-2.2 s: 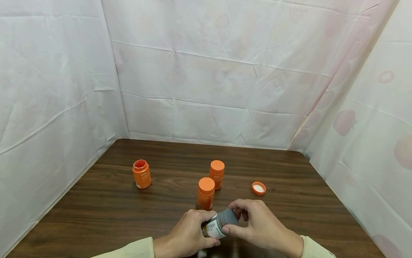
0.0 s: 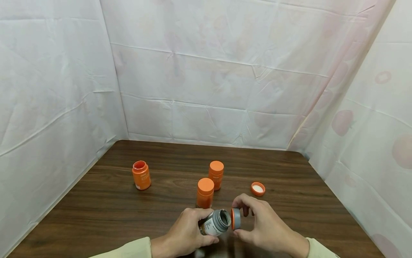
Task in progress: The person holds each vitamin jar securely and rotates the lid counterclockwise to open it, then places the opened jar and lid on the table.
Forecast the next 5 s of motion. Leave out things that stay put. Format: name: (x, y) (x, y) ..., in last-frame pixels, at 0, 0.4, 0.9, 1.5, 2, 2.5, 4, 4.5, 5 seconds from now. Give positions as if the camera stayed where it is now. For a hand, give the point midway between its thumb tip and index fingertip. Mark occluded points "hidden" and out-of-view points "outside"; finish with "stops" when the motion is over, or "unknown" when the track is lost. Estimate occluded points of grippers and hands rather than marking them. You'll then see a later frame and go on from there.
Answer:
grey vitamin jar: (215, 224) (214, 223) (212, 223) (209, 220) (204, 216) (198, 207) (166, 190) (162, 189) (156, 189)
grey lid with orange inside: (236, 219) (237, 218) (237, 217) (239, 215) (242, 213) (248, 208) (258, 199) (264, 197) (272, 192)
left hand: (219, 234) (219, 233) (217, 231) (213, 229) (208, 224) (203, 213) (170, 192) (164, 193) (158, 192)
right hand: (233, 224) (235, 222) (234, 222) (237, 219) (243, 219) (249, 213) (260, 203) (265, 199) (273, 195)

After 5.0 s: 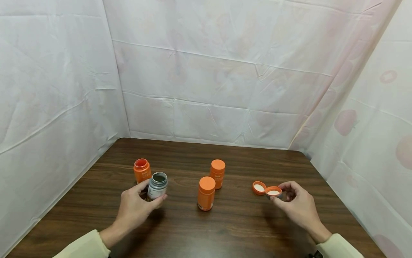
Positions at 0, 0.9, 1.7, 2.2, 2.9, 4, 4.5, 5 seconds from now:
grey vitamin jar: (157, 187) (144, 188) (140, 188) (138, 189) (136, 190) stops
left hand: (159, 191) (148, 191) (143, 190) (141, 190) (138, 191) (142, 176) (154, 174) (165, 177)
right hand: (275, 194) (280, 188) (278, 190) (279, 193) (278, 191) (270, 188) (263, 189) (258, 193)

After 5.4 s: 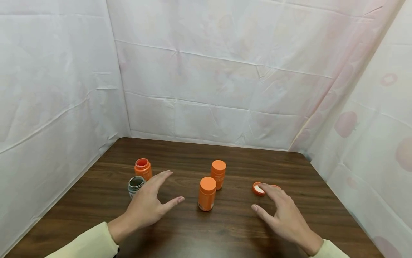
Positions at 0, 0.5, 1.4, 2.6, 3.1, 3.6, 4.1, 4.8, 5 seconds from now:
left hand: (176, 186) (182, 193) (191, 202) (201, 196) (206, 196) (210, 199) (210, 197) (207, 203) (207, 205)
right hand: (255, 198) (251, 204) (250, 217) (247, 224) unknown

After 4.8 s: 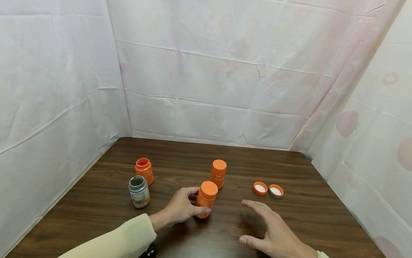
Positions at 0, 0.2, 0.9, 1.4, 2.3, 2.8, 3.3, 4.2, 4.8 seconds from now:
orange vitamin jar with lid: (206, 199) (206, 201) (207, 205) (209, 210) (213, 220) (216, 223) stops
left hand: (208, 202) (208, 205) (208, 210) (210, 218) (214, 228) (217, 233) stops
right hand: (241, 222) (239, 222) (233, 224) (232, 222) (230, 223) (227, 224) (223, 225) stops

